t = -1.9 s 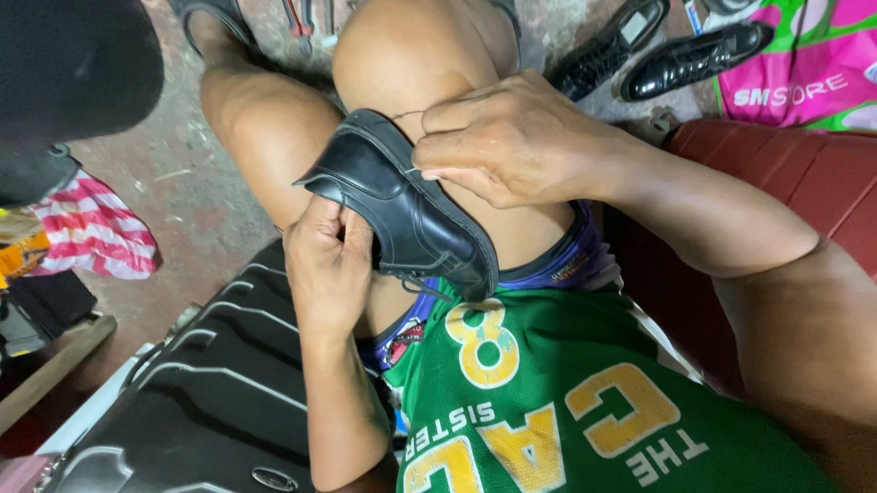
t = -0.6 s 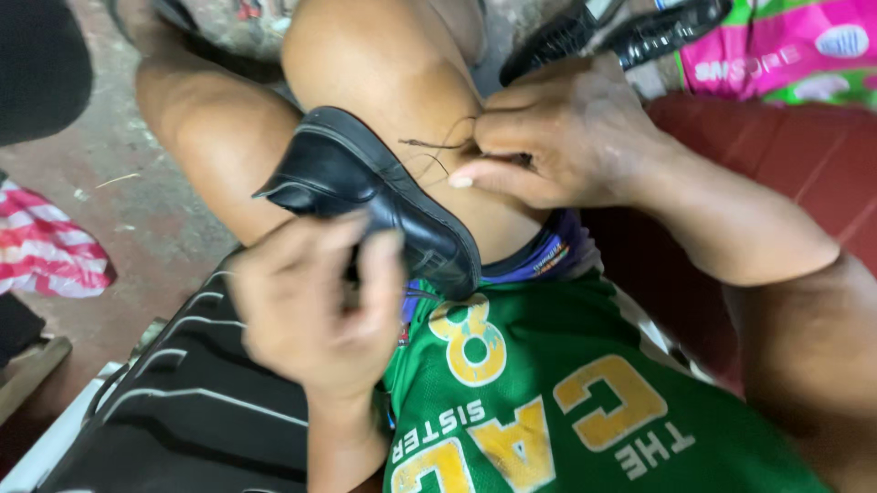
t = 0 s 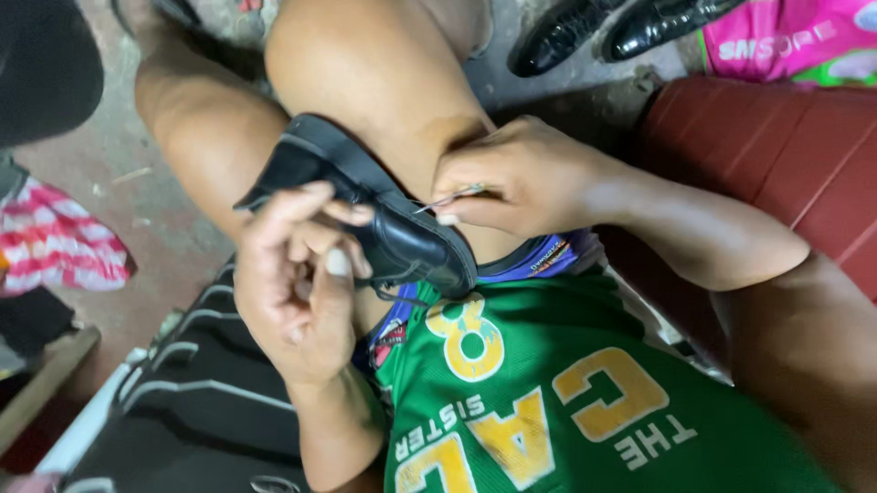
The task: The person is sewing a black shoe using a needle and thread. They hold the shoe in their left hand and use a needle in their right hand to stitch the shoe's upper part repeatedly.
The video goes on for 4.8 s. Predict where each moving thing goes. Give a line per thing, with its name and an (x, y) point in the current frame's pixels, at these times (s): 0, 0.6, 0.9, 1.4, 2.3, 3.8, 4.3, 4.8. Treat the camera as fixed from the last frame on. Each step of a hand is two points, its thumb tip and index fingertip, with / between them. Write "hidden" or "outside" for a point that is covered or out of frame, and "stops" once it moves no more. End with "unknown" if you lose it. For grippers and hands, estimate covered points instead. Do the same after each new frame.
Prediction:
black leather shoe: (373, 212) (373, 212) (373, 212) (362, 222) (362, 217) (361, 225) (356, 214) (352, 217)
stitching awl needle: (449, 200) (444, 191) (440, 186) (433, 176) (414, 166) (396, 178) (431, 175) (416, 210)
black sewing thread: (408, 205) (368, 166) (400, 100) (300, 253) (246, 254) hidden (383, 172) (388, 175)
left hand: (338, 243)/(314, 191) (415, 224)/(283, 129) (412, 215)/(279, 129) (265, 261)/(269, 257) (323, 248)/(301, 234) (334, 234)/(329, 245) (315, 225)/(305, 260) (319, 231)/(306, 262)
right hand: (442, 221)/(442, 203) (407, 196)/(398, 165) (500, 147)/(486, 108) (419, 201)/(382, 152) (450, 215)/(380, 89) (386, 224)/(343, 137) (441, 212)/(442, 197) (423, 213)/(401, 191)

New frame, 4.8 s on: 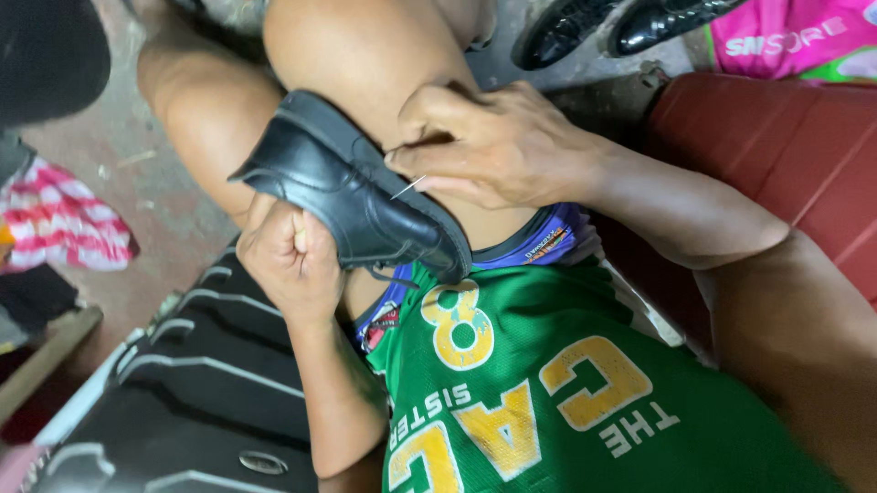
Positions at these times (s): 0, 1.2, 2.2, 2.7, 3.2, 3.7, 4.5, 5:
black leather shoe: (352, 193) (365, 190) (339, 185) (350, 185) (336, 180) (313, 165) (338, 184) (327, 190)
stitching awl needle: (415, 185) (480, 111) (469, 83) (403, 123) (344, 160) (345, 157) (348, 153) (369, 148)
black sewing thread: (388, 151) (405, 125) (363, 128) (376, 93) stops
left hand: (318, 204)/(306, 237) (317, 212)/(315, 182) (333, 196)/(317, 176) (344, 194)/(332, 188) (347, 194)/(335, 190) (351, 188)/(332, 206) (343, 195)/(330, 188) (342, 193)/(328, 196)
right hand: (422, 189)/(401, 165) (438, 138)/(450, 132) (376, 93)/(388, 98) (488, 120)/(456, 117) (399, 181)/(350, 146) (374, 186)/(353, 144) (374, 151)/(356, 148) (349, 165)/(349, 142)

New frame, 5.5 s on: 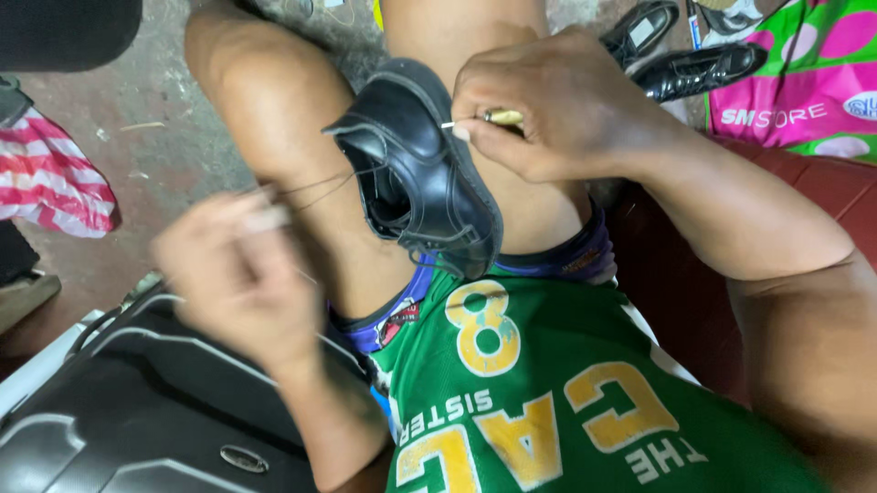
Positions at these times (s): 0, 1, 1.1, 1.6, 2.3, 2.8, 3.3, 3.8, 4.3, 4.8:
black leather shoe: (418, 171) (420, 172) (418, 171) (417, 151) (416, 165) (409, 169) (433, 143) stops
stitching awl needle: (482, 119) (438, 136) (436, 138) hidden hidden (468, 119) (539, 111) (504, 124) (466, 138) (459, 137)
black sewing thread: (318, 189) (308, 188) (302, 186) (530, 44) (384, 121) (289, 171) (466, 118) (416, 123) (344, 130) (470, 42)
left hand: (258, 211)/(257, 209) (379, 169)/(384, 174) (382, 170)/(383, 181) (375, 165)/(374, 186) (382, 171)/(385, 185) (386, 162)/(380, 187) (406, 183)/(376, 167) (406, 130)/(396, 122) (471, 170)/(393, 57) (473, 169)/(366, 67)
right hand: (461, 130)/(469, 115) (465, 149)/(458, 133) (464, 145)/(454, 132) (473, 145)/(452, 120) (463, 144)/(449, 124) (451, 147)/(512, 104) (503, 135)/(571, 112) (476, 179)/(492, 131) (460, 162)/(467, 141) unknown

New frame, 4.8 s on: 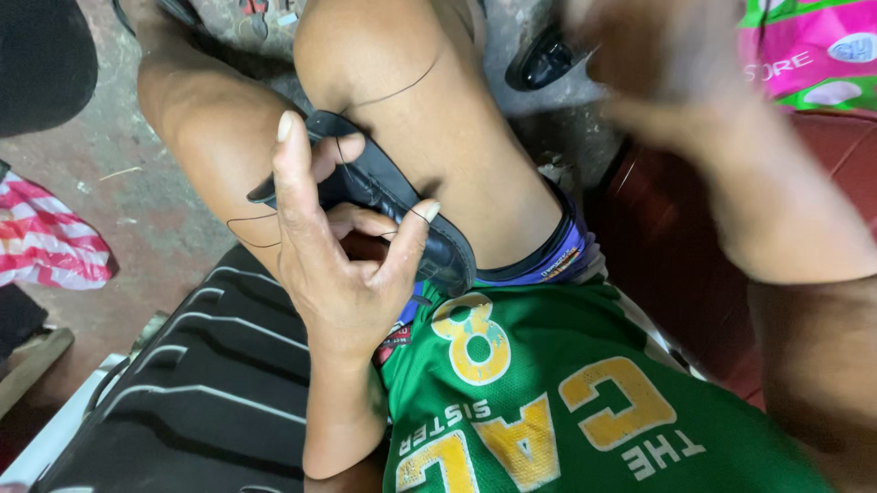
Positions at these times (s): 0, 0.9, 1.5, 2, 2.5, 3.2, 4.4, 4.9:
black leather shoe: (377, 194) (365, 190) (383, 220) (401, 250) (353, 267) (364, 172) (342, 167) (342, 168)
stitching awl needle: (409, 171) (402, 166) (465, 163) (336, 186) (569, 117) hidden hidden (381, 158)
black sewing thread: (391, 93) (294, 228) (268, 229) (284, 245) (489, 191) (451, 170) (418, 56) (418, 56)
left hand: (430, 199)/(290, 127) (247, 259)/(262, 305) (353, 233)/(338, 243) (401, 279)/(375, 271) (362, 302)/(332, 302) (346, 210)/(335, 224) (372, 194)/(350, 196) (370, 191)/(351, 189)

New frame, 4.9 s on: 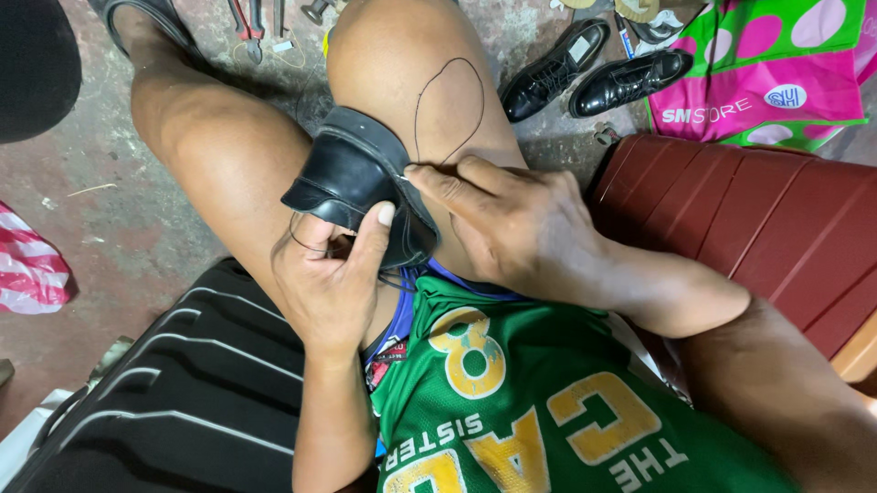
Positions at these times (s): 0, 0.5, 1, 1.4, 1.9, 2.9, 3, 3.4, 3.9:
black leather shoe: (359, 185) (358, 191) (361, 194) (357, 189) (378, 189) (369, 202) (370, 199) (371, 193) (362, 199)
stitching awl needle: (404, 175) (409, 178) (414, 180) (391, 176) (455, 167) (415, 187) (416, 187) (418, 181) (438, 173)
black sewing thread: (449, 89) (449, 89) (449, 89) (449, 89) (278, 248) (452, 77) (456, 75) (462, 69) (446, 83)
left hand: (385, 208)/(366, 205) (385, 205)/(365, 227) (378, 216)/(368, 210) (377, 209)/(367, 213) (137, 295)/(150, 300) (351, 219)/(366, 229) (358, 216)/(367, 232) stops
right hand: (460, 211)/(416, 166) (442, 232)/(407, 168) (450, 179)/(420, 173) (421, 181)/(422, 167) (439, 172)/(444, 166) (438, 196)/(432, 183) (437, 196)/(433, 182) (440, 195)/(431, 176) (426, 200)/(476, 156)

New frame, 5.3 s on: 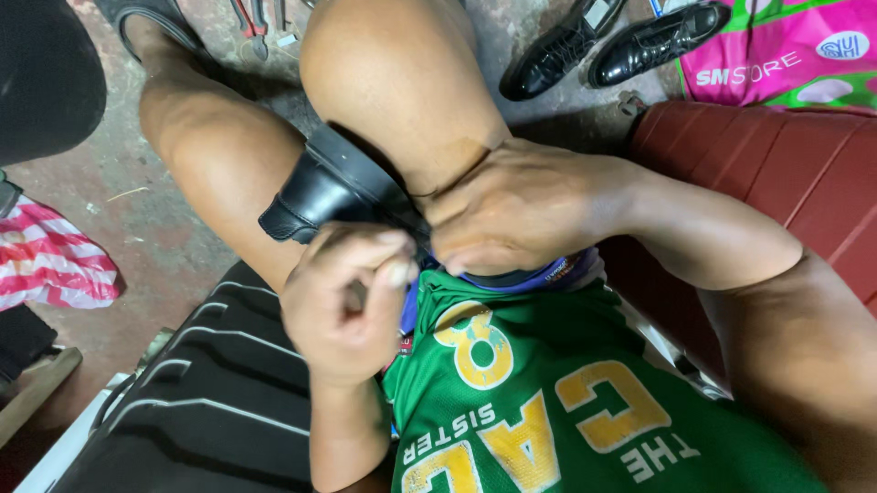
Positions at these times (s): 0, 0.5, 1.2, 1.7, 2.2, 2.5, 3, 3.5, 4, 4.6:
black leather shoe: (340, 189) (340, 189) (340, 189) (340, 189) (340, 189) (340, 189) (342, 215) (332, 212) (334, 213) (325, 206)
stitching awl needle: hidden (389, 247) (529, 129) (437, 97) (432, 184) (430, 226) (431, 205) (413, 204) (430, 196) (417, 196)
black sewing thread: hidden hidden (341, 115) (415, 128) (378, 215) (381, 224) (323, 236) (277, 247) (235, 216) (299, 250)
left hand: (388, 253)/(374, 235) (429, 236)/(343, 161) (444, 238)/(286, 170) (431, 245)/(266, 184) (437, 247)/(279, 174) (429, 245)/(291, 172) (330, 248)/(321, 237) (269, 270)/(279, 294) (322, 269)/(310, 255) (236, 303)/(225, 341)
right hand: (469, 270)/(470, 252) (412, 239)/(412, 223) (494, 131)/(491, 108) (469, 75)/(466, 72) (653, 34)/outside (473, 206)/(444, 167) (406, 268)/(385, 160) (380, 248)/(364, 160) (388, 237)/(375, 153) (378, 233)/(366, 153)

